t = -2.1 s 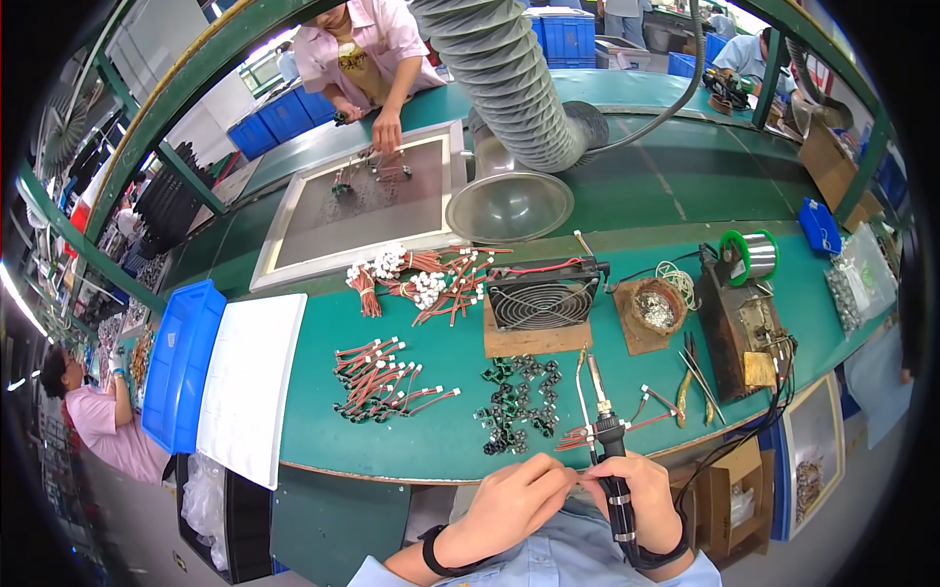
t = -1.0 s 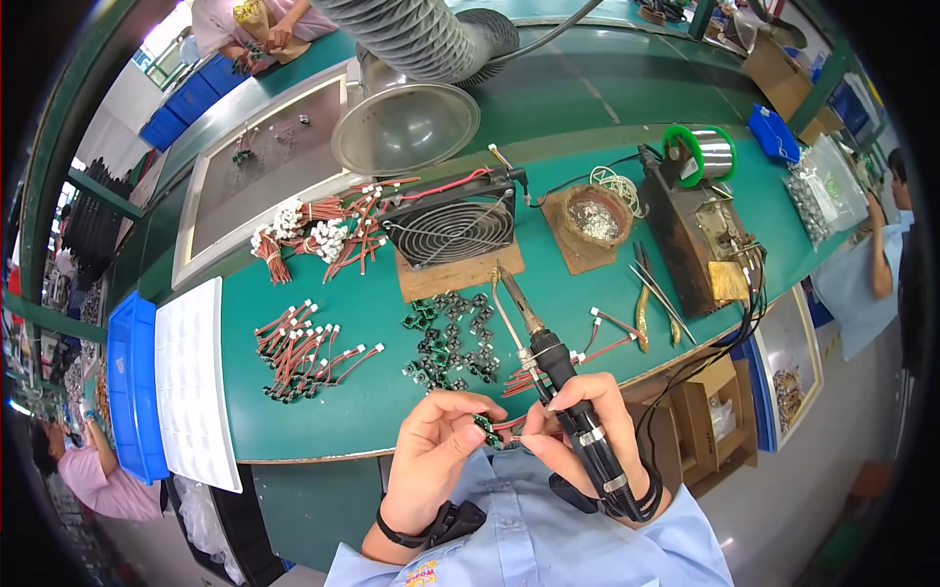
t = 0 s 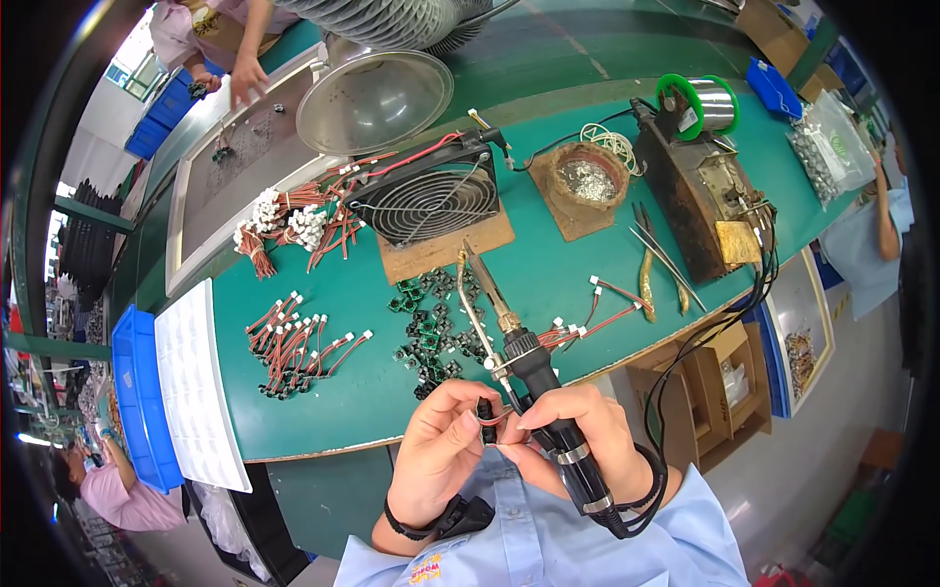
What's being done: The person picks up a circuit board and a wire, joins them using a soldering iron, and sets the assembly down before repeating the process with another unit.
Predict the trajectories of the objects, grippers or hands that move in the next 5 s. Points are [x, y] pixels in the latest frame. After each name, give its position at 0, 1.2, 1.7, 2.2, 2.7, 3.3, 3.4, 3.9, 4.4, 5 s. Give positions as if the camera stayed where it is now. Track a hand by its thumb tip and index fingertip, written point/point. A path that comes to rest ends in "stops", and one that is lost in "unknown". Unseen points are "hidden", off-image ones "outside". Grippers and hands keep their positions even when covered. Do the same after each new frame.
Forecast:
black soldering iron: [539, 380] [540, 378] [540, 374] [540, 374] [540, 377] [538, 379] [539, 379] [541, 377] [550, 370] [606, 418]
small green circuit board: [486, 420] [485, 421] [486, 421] [488, 422] [488, 424] [489, 427] [489, 428] [484, 428] [485, 434] [447, 376]
red wire with white connector: [505, 415] [508, 413] [510, 414] [510, 413] [511, 417] [513, 418] [513, 419] [509, 422] [512, 418] [491, 347]
left hand: [465, 417]/[486, 394] [464, 420]/[484, 397] [467, 419]/[482, 395] [468, 423]/[483, 398] [471, 427]/[482, 402] [473, 432]/[481, 405] [473, 431]/[479, 404] [478, 430]/[484, 406] [478, 441]/[482, 418] [442, 380]/[444, 371]
right hand: [502, 450]/[531, 414] [504, 445]/[533, 406] [505, 446]/[535, 403] [505, 446]/[532, 402] [508, 447]/[533, 404] [513, 451]/[534, 409] [514, 450]/[533, 410] [515, 450]/[532, 410] [520, 448]/[541, 400] [577, 473]/[620, 401]

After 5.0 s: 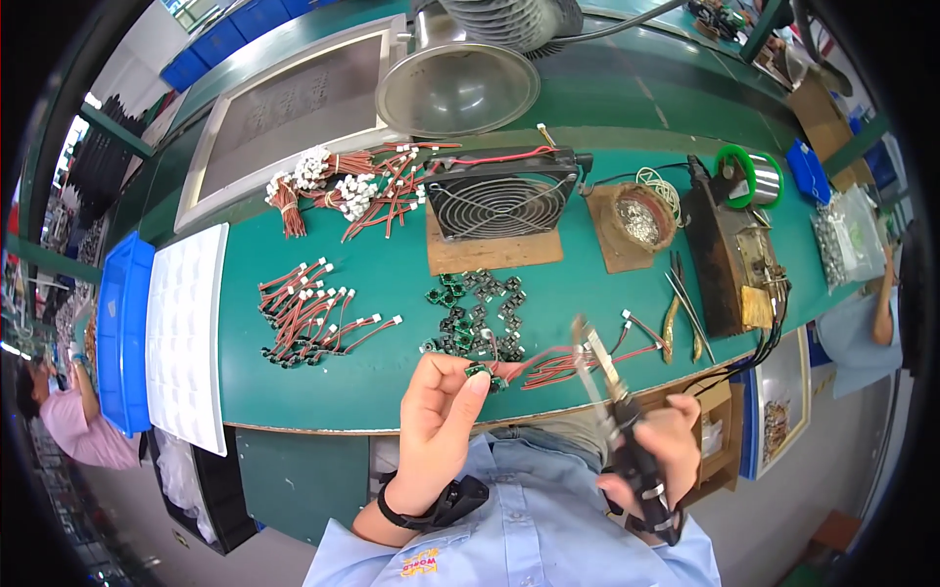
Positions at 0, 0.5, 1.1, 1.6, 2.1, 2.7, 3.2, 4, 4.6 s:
black soldering iron: [629, 440] [588, 465] [588, 465] [590, 466] [593, 471] [682, 361] [666, 335] [671, 343] [670, 346]
right hand: [591, 489]/[646, 427] [570, 486]/[581, 462] [570, 490]/[589, 460] [570, 492]/[589, 461] [572, 497]/[591, 467] [641, 385]/[664, 357] [648, 332]/[668, 301] [654, 340]/[674, 309] [653, 348]/[671, 315]

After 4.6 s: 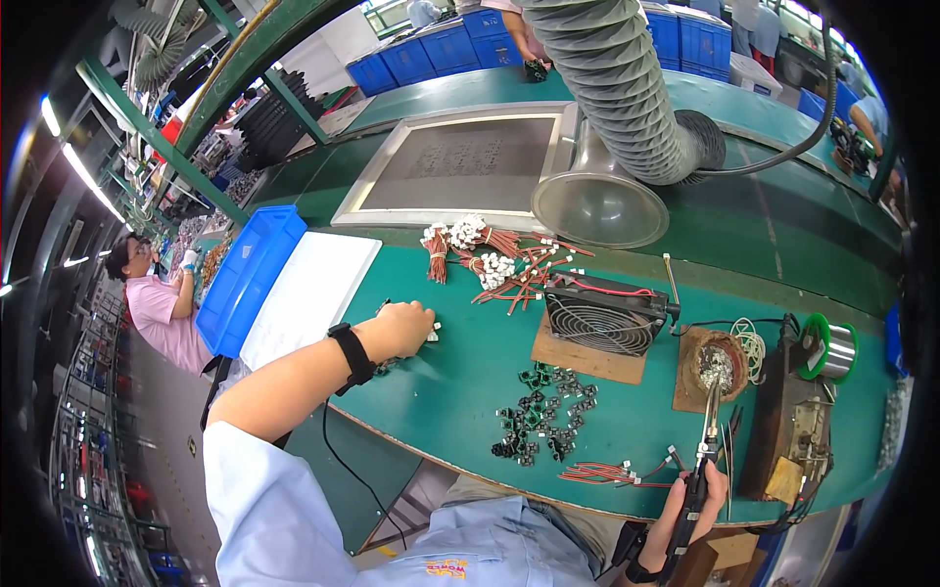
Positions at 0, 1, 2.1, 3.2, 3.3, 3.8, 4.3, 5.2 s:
black soldering iron: [696, 489] [684, 476] [682, 474] [686, 457] [682, 460] [696, 475] stops
bunch of wired circuit boards: [411, 335] [481, 156] [490, 139] stops
left hand: [407, 343]/[419, 322] [476, 189]/[483, 150] [380, 375]/[374, 369] [373, 359]/[372, 354] [372, 361]/[370, 358] [382, 390]/[379, 385] stops
right hand: [682, 485]/[709, 462] [665, 479]/[691, 464] [681, 454]/[687, 450] [679, 447]/[683, 445] [677, 449]/[682, 446] [685, 475]/[686, 472] [696, 481]/[698, 473] [692, 480]/[695, 473]

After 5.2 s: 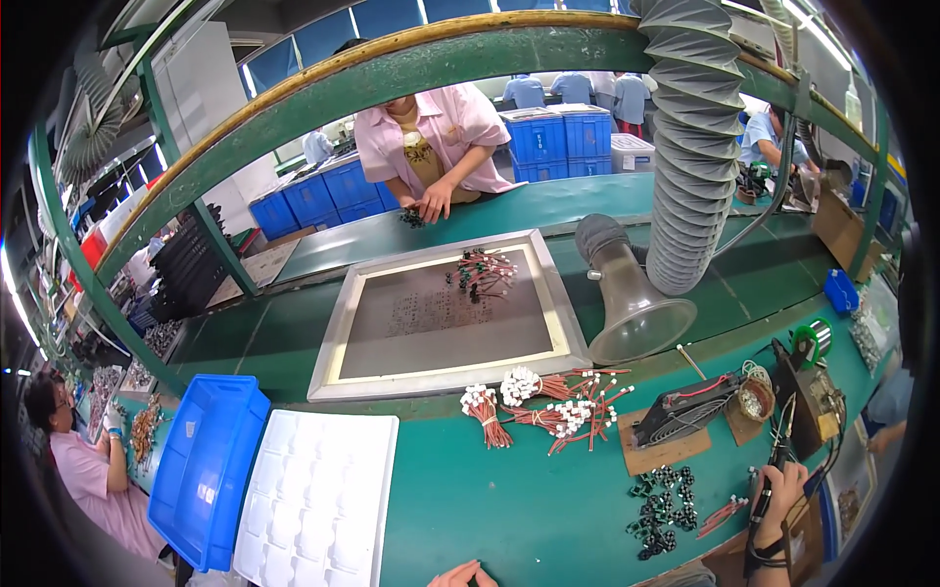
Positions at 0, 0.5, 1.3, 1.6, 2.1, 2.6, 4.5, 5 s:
black soldering iron: [773, 468] [775, 460] [769, 480] [768, 472] [770, 473] [768, 474] [768, 504] [768, 495]
left hand: [479, 572]/[474, 566] outside [508, 555]/[497, 542] [514, 536]/[508, 524] [507, 539]/[505, 533] outside [709, 558]/[708, 547] [722, 551]/[728, 554]
right hand: [766, 477]/[770, 470] [767, 477]/[770, 472] [754, 487]/[762, 483] [753, 486]/[760, 482] [754, 489]/[760, 486] [754, 481]/[763, 475] [730, 540]/[761, 522] [737, 544]/[764, 516]

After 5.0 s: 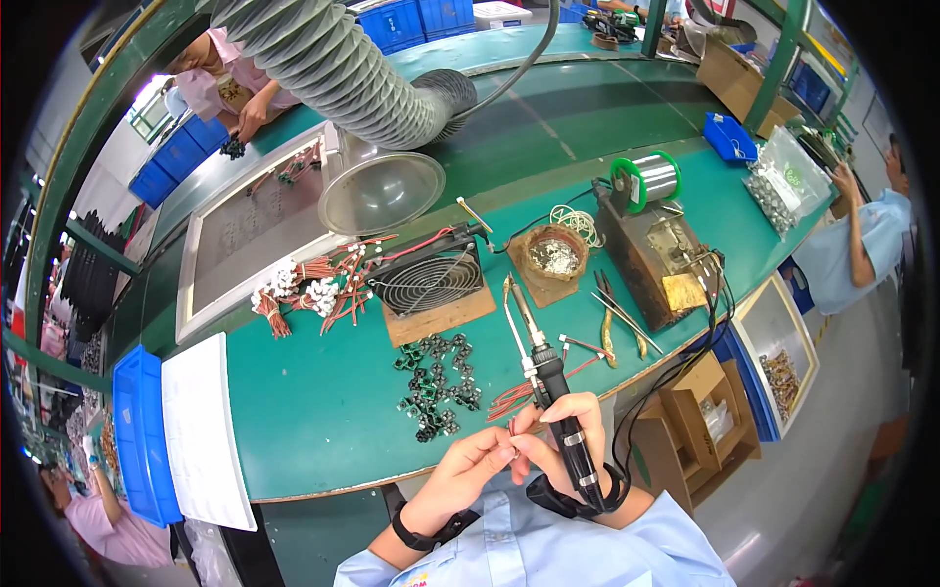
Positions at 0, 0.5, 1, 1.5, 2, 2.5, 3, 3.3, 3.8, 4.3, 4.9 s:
black soldering iron: [554, 384] [532, 388] [507, 435] [516, 431] [551, 395] [555, 383] [539, 397] [534, 399] [523, 388] [503, 391] [502, 400]
small green circuit board: hidden hidden hidden hidden hidden [423, 411] [460, 423] [472, 428] [474, 443] [461, 453] [444, 467]
red wire with white connector: [514, 431] [493, 440] [482, 463] [492, 461] hidden hidden hidden [498, 424] [496, 436] [479, 442] [464, 447]
left hand: [507, 447]/[525, 450] [503, 460]/[499, 446] [475, 474]/[472, 461] [477, 470]/[475, 458] [447, 425]/[433, 409] [420, 424]/[417, 401] [460, 434]/[458, 412] [473, 439]/[469, 416] [469, 450]/[467, 428] [451, 451]/[458, 436] [439, 469]/[432, 444]
right hand: [514, 443]/[545, 414] [494, 441]/[523, 411] [502, 479]/[487, 464] [509, 473]/[500, 458] [532, 425]/[538, 423] [530, 413]/[544, 408] [508, 437]/[529, 424] [500, 443]/[523, 424] [499, 444]/[520, 416] [479, 451]/[498, 424] [483, 455]/[486, 436]

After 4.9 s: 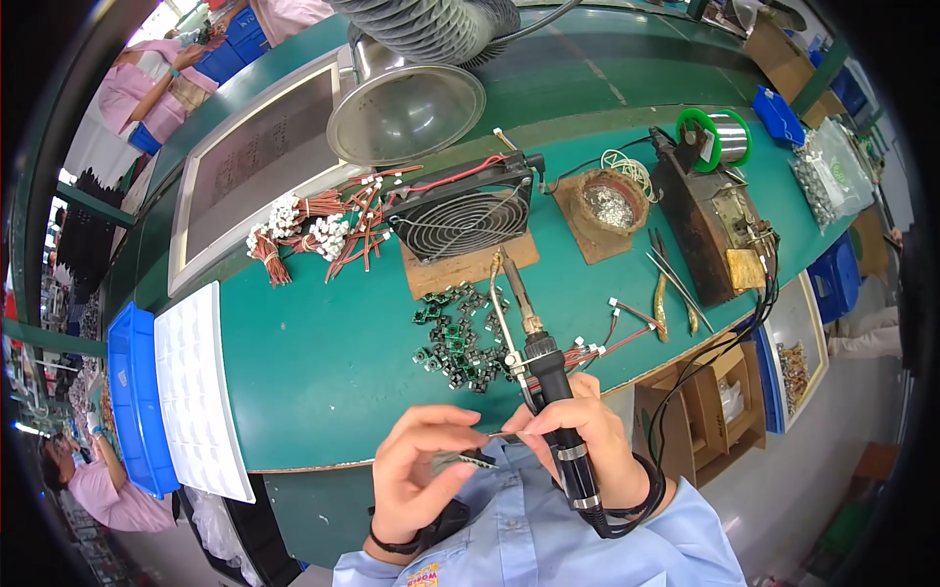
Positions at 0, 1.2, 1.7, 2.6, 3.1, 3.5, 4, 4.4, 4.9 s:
black soldering iron: [551, 377] [549, 391] [588, 366] [538, 376] [538, 378] [537, 377] [539, 377] [538, 381] [548, 372]
small green circuit board: [477, 459] hidden [505, 431] [494, 438] [493, 438] [494, 436] [496, 436] [498, 443] [500, 445]
red wire with white connector: [502, 434] hidden hidden [512, 436] [510, 433] [511, 432] [512, 432] [514, 436] [523, 429]
left hand: [471, 461]/[464, 431] [511, 451]/[515, 434] [500, 441]/[498, 422] [473, 434]/[494, 414] [475, 433]/[493, 413] [476, 435]/[493, 414] [481, 437]/[493, 415] [485, 445]/[492, 422] [490, 450]/[489, 432]
right hand: [521, 441]/[533, 424] [546, 437]/[533, 423] [545, 414]/[566, 404] [504, 441]/[528, 427] [512, 435]/[524, 427] [515, 434]/[527, 425] [516, 434]/[529, 425] [520, 439]/[530, 426] [524, 443]/[538, 420]

